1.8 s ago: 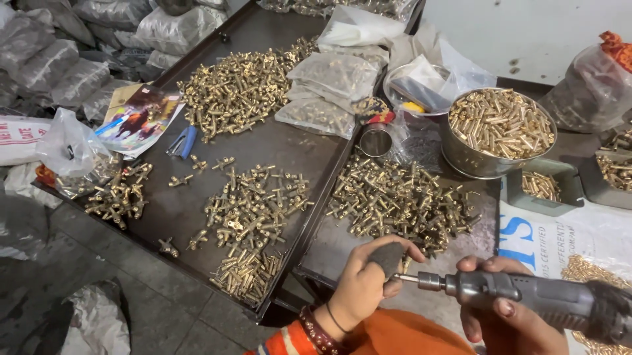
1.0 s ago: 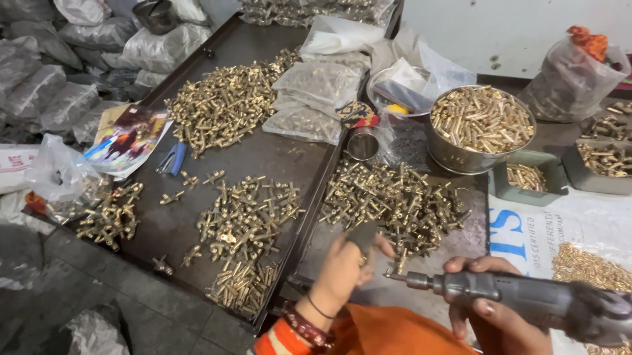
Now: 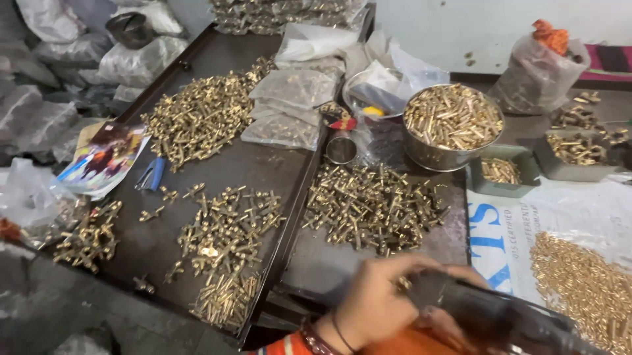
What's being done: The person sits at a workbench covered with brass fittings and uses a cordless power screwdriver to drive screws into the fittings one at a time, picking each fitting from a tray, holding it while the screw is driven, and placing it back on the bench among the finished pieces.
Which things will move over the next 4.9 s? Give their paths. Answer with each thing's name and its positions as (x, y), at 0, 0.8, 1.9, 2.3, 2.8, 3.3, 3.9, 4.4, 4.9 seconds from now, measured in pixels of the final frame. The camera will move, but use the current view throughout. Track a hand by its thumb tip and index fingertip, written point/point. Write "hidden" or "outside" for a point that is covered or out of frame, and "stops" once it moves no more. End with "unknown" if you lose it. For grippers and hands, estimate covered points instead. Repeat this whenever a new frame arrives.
grey power screwdriver: (499, 318) (521, 313) (526, 331) (524, 328) (497, 342) (494, 332) (484, 312) (466, 322) (471, 315)
brass fitting: (403, 285) (375, 294) (378, 306) (374, 308) hidden hidden hidden hidden hidden
brass fitting: hidden hidden hidden hidden hidden (362, 266) (347, 288) (334, 299) (338, 306)
left hand: (426, 287)/(438, 263) (371, 255)/(407, 284) (383, 272)/(412, 299) (378, 272)/(403, 292) (351, 247)/(345, 230) (350, 268)/(359, 251) (342, 263)/(355, 282) (321, 271)/(351, 292) (325, 282)/(346, 287)
right hand: (442, 344)/(450, 310) (487, 330)/(469, 286) (490, 348)/(477, 298) (485, 349)/(471, 301) (476, 351)/(457, 319) (451, 352)/(448, 311) (440, 328)/(438, 286) (431, 341)/(427, 298) (441, 333)/(428, 288)

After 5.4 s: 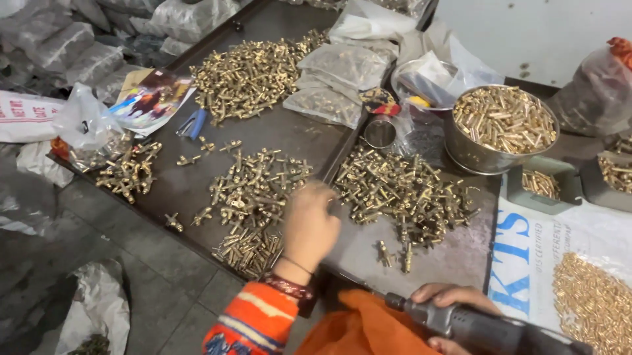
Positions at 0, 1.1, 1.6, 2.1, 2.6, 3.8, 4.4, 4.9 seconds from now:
grey power screwdriver: (482, 329) (522, 307) (507, 294) (500, 286) (490, 330) (529, 306) (515, 305) (513, 304)
brass fitting: (385, 254) (396, 261) (373, 263) (370, 271) hidden hidden hidden hidden
brass fitting: hidden hidden hidden hidden hidden (396, 259) (380, 263) (382, 269)
left hand: (332, 216)/(338, 201) (400, 236)/(408, 255) (368, 234)/(391, 259) (363, 248)/(383, 244) (303, 203)/(303, 186) (394, 233)/(407, 260) (379, 234)/(397, 257) (388, 243)/(403, 259)
right hand: (434, 335)/(441, 298) (473, 312)/(482, 276) (475, 309)/(469, 268) (478, 288)/(459, 258) (448, 337)/(450, 298) (487, 313)/(487, 275) (477, 317)/(475, 274) (472, 320)/(473, 277)

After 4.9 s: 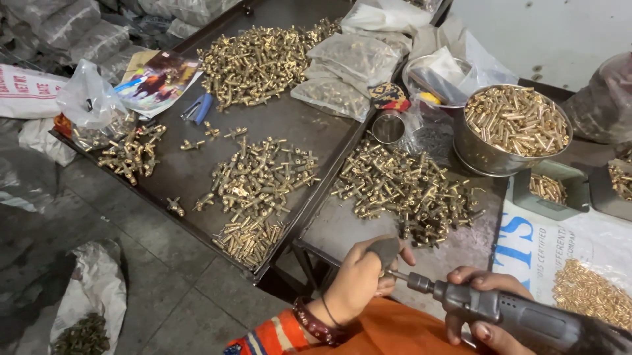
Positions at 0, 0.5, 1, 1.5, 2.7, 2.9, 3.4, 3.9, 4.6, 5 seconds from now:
grey power screwdriver: (518, 314) (508, 331) (524, 329) (543, 312) (477, 341) (469, 345) (508, 338) (534, 317) (517, 301) (490, 303)
brass fitting: hidden hidden hidden (402, 250) (387, 262) (389, 265) (400, 258) (401, 252) (387, 253) hidden
left hand: (393, 243)/(407, 261) (392, 219)/(388, 209) (396, 231)/(399, 218) (407, 225)/(412, 245) (395, 242)/(405, 265) (396, 246)/(406, 267) (409, 239)/(417, 262) (410, 225)/(424, 249) (383, 234)/(402, 238) (333, 204)/(337, 209)
right hand: (474, 326)/(478, 284) (458, 335)/(470, 299) (473, 328)/(485, 297) (490, 312)/(503, 277) (472, 347)/(455, 326) (464, 350)/(453, 334) (499, 339)/(482, 317) (490, 325)/(506, 284) (479, 310)/(482, 267) (452, 313)/(464, 276)

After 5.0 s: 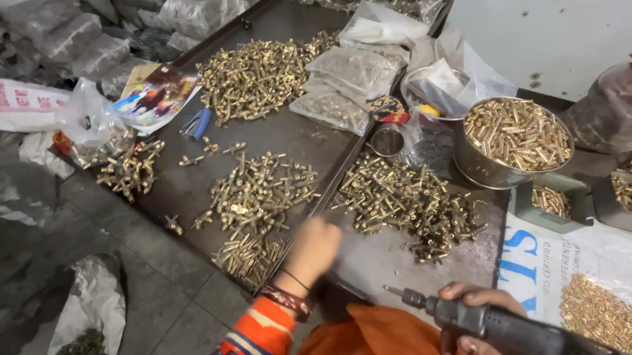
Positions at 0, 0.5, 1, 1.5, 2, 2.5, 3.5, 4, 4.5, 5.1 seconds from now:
grey power screwdriver: (499, 326) (456, 330) (472, 317) (458, 338) outside (502, 351) outside outside outside outside
brass fitting: hidden hidden hidden (341, 206) (347, 219) (354, 234) (394, 287) (398, 302) hidden hidden
left hand: (335, 222)/(338, 227) (366, 201)/(365, 175) (383, 241)/(381, 211) (358, 266)/(350, 236) (340, 218)/(348, 197) (357, 238)/(366, 238) (392, 256)/(406, 284) (408, 277)/(411, 302) (351, 237)/(354, 251) (364, 254)/(363, 227)
right hand: (459, 337)/(470, 298) (484, 340)/(462, 327) (498, 325)/(462, 311) (477, 336)/(430, 322) (476, 351)/(439, 326) (450, 351)/(468, 316) outside/(484, 331) outside outside outside

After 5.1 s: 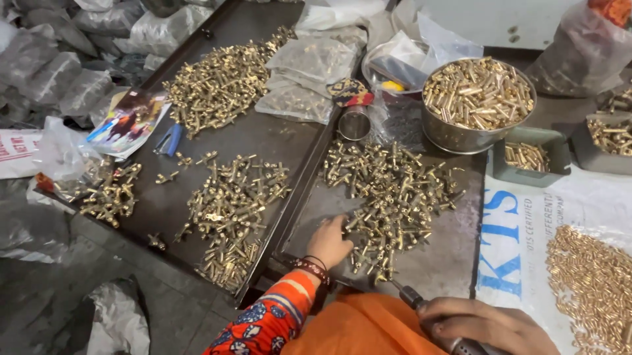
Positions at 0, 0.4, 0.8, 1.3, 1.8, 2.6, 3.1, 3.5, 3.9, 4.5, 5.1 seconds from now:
grey power screwdriver: (462, 342) (462, 333) (458, 351) outside (454, 333) (467, 296) (469, 294) (458, 329) (491, 314) (495, 301) (482, 338)
brass fitting: hidden hidden (350, 226) (329, 224) (348, 260) (326, 286) (339, 283) hidden hidden hidden hidden
brass fitting: hidden hidden hidden hidden hidden hidden hidden hidden (333, 230) (367, 260) (351, 281)
left hand: (345, 241)/(342, 215) (343, 232)/(341, 201) (340, 236)/(350, 220) (327, 227)/(332, 208) (340, 246)/(343, 260) (320, 250)/(348, 269) (333, 256)/(354, 266) (338, 229)/(335, 214) (333, 214)/(342, 213) (362, 225)/(379, 253) (362, 248)/(385, 270)
right hand: (456, 350)/(442, 330) (455, 342)/(442, 322) (452, 354)/(438, 335) outside/(437, 336) (412, 340)/(426, 294) (438, 319)/(433, 269) (441, 318)/(433, 273) (417, 343)/(420, 303) (441, 323)/(452, 288) (453, 316)/(457, 272) (440, 352)/(455, 308)

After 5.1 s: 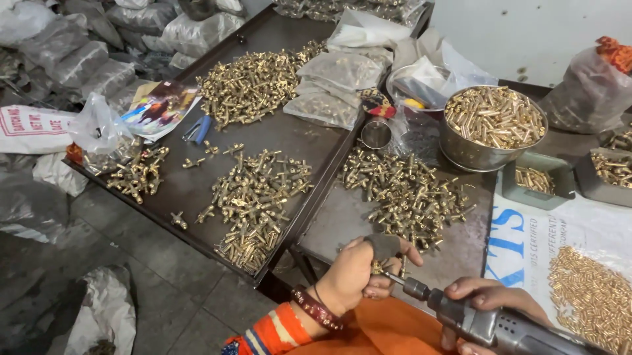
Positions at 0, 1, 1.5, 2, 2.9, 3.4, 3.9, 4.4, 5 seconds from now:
grey power screwdriver: (504, 327) (524, 335) (543, 325) (540, 324) (513, 327) (522, 322) (510, 316) (482, 333) (455, 342)
brass fitting: (379, 267) (394, 273) (398, 275) (396, 276) hidden hidden hidden hidden hidden
brass fitting: hidden (355, 245) (355, 245) (355, 245) (362, 259) (365, 264) (388, 263) (382, 265) (384, 275)
left hand: (392, 238)/(413, 260) (405, 246)/(427, 261) (406, 255)/(428, 262) (409, 252)/(428, 262) (343, 251)/(348, 240) (366, 237)/(371, 247) (385, 233)/(398, 260) (380, 236)/(394, 258) (382, 253)/(398, 267)
right hand: (461, 340)/(479, 298) (475, 343)/(492, 305) (496, 341)/(506, 295) (497, 335)/(502, 290) (464, 333)/(472, 297) (472, 328)/(480, 293) (462, 325)/(473, 286) (451, 334)/(456, 304) (452, 347)/(438, 334)

